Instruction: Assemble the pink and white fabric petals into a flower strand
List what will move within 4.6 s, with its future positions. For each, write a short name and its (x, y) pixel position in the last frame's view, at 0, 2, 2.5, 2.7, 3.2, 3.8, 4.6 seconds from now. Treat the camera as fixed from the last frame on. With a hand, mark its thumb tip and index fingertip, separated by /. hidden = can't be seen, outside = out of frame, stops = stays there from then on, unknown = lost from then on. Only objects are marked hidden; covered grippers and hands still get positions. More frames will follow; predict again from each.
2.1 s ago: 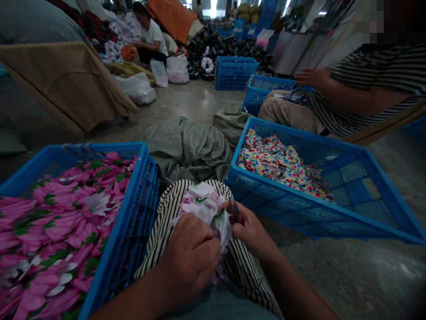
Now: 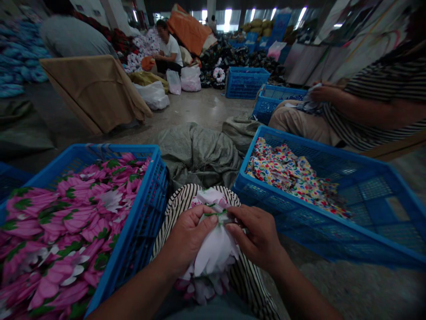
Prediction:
pink and white fabric petal piece: (214, 242) (212, 224) (214, 218) (214, 220) (212, 223) (218, 223) (218, 225)
small dark thread snips: (230, 219) hidden hidden (236, 209) (234, 205) hidden hidden
left hand: (220, 217)/(220, 219) (214, 207)/(214, 209) (215, 211)/(212, 194) (217, 208)/(213, 202) (218, 206)/(216, 202) (210, 219)/(218, 214) (207, 217)/(212, 214)

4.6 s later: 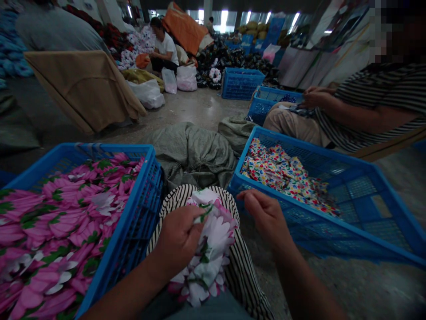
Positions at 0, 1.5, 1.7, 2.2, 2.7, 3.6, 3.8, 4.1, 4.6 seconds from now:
pink and white fabric petal piece: (213, 227) (204, 213) (210, 217) (208, 230) (214, 235) stops
small dark thread snips: hidden hidden (236, 200) (238, 209) (236, 217) (233, 210) (238, 210) (233, 211) (239, 208)
left hand: (202, 218)/(206, 215) (199, 197)/(202, 193) (203, 198)/(200, 193) (214, 205)/(216, 204) (214, 206)/(212, 207) (215, 208)/(214, 205) (214, 207)/(213, 203) stops
right hand: (242, 198)/(235, 206) (226, 204)/(222, 202) (222, 203)/(223, 207) (234, 210)/(227, 208) (231, 221)/(227, 215) (234, 214)/(228, 213) (238, 215)/(232, 213) (229, 216)/(227, 213) (236, 211)/(231, 212)

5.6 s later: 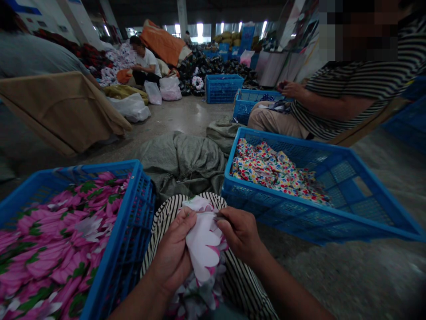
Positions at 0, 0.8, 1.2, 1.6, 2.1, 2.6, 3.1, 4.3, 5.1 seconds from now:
pink and white fabric petal piece: (203, 244) (204, 242) (206, 242) (204, 240) (204, 238) (204, 236) (203, 237) (201, 236) (200, 227)
small dark thread snips: (220, 216) (221, 217) (232, 217) (243, 209) (236, 213) (235, 213) (240, 211) hidden (221, 209)
left hand: (201, 216)/(198, 212) (199, 215)/(195, 217) (200, 217)/(198, 219) (198, 215)/(195, 221) (200, 214)/(196, 220) (196, 213)/(193, 220) (196, 213)/(192, 220) (195, 214)/(196, 206) (208, 233)/(200, 221)
right hand: (218, 221)/(217, 225) (218, 220)/(218, 227) (222, 215)/(221, 218) (227, 207)/(229, 212) (223, 209)/(225, 216) (224, 209)/(224, 214) (225, 209)/(224, 213) (231, 201)/(223, 207) (209, 215)/(210, 216)

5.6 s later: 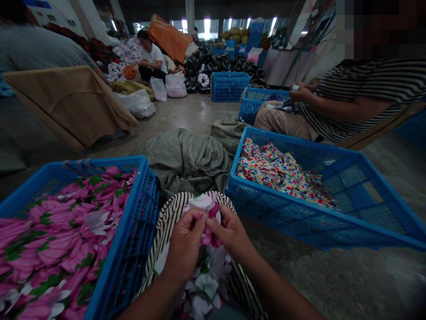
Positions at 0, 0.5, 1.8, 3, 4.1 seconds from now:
pink and white fabric petal piece: (210, 226) (210, 214) hidden hidden hidden
pink and white fabric petal piece: hidden hidden (195, 233) (200, 229) (191, 255)
small dark thread snips: (235, 211) (237, 212) (232, 203) (229, 218) (214, 212)
left hand: (208, 215)/(209, 222) (208, 207)/(211, 209) (130, 243)/(129, 229) (192, 220)/(192, 220) (200, 232)/(197, 233)
right hand: (209, 221)/(210, 217) (218, 214)/(224, 215) (231, 215)/(229, 207) (211, 219)/(214, 217) (213, 214)/(209, 214)

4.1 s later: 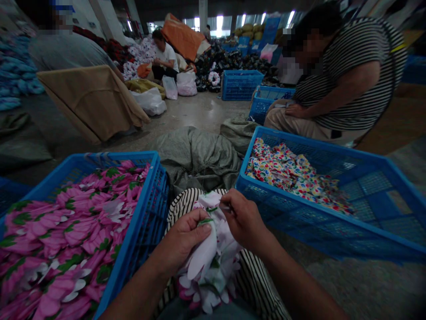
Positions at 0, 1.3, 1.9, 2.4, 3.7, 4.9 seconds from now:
pink and white fabric petal piece: (204, 247) (204, 251) (206, 251) (212, 224) (211, 234) (210, 243)
small dark thread snips: (226, 208) (218, 223) (220, 224) (235, 202) (235, 213) hidden
left hand: (213, 226)/(209, 227) (212, 227)/(210, 228) (214, 229)/(212, 231) (205, 216)/(216, 210) (209, 214)/(206, 214) (216, 226)/(215, 229)
right hand: (224, 210)/(221, 210) (219, 226)/(224, 243) (223, 221)/(228, 239) (225, 206)/(224, 207) (239, 207)/(225, 216) (231, 228)/(233, 248)

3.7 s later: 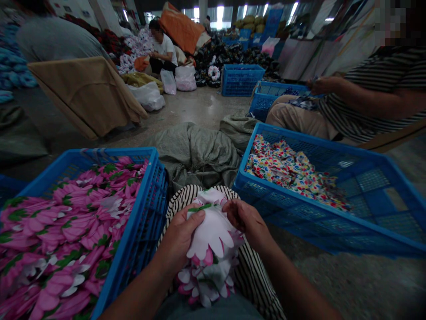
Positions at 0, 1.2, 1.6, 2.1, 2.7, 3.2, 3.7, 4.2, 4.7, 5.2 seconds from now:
pink and white fabric petal piece: (210, 231) (209, 240) (210, 244) (210, 251) (210, 234) (214, 238) (215, 238) (208, 227) stops
small dark thread snips: (235, 210) hidden hidden hidden hidden hidden hidden hidden (230, 224) (224, 218)
left hand: (208, 211)/(205, 210) (215, 223)/(214, 225) (213, 227)/(215, 231) (216, 231)/(217, 237) (209, 210)/(206, 215) (217, 216)/(213, 218) (218, 215)/(213, 219) (205, 207)/(201, 207) (204, 204)/(201, 204) (206, 204)/(203, 203)
right hand: (238, 204)/(224, 213) (231, 225)/(232, 244) (229, 224)/(230, 242) (228, 226)/(233, 249) (233, 221)/(227, 228) (221, 213)/(223, 229) (220, 211)/(223, 226) (242, 213)/(237, 224) (232, 224)/(225, 230) (222, 220)/(222, 234)

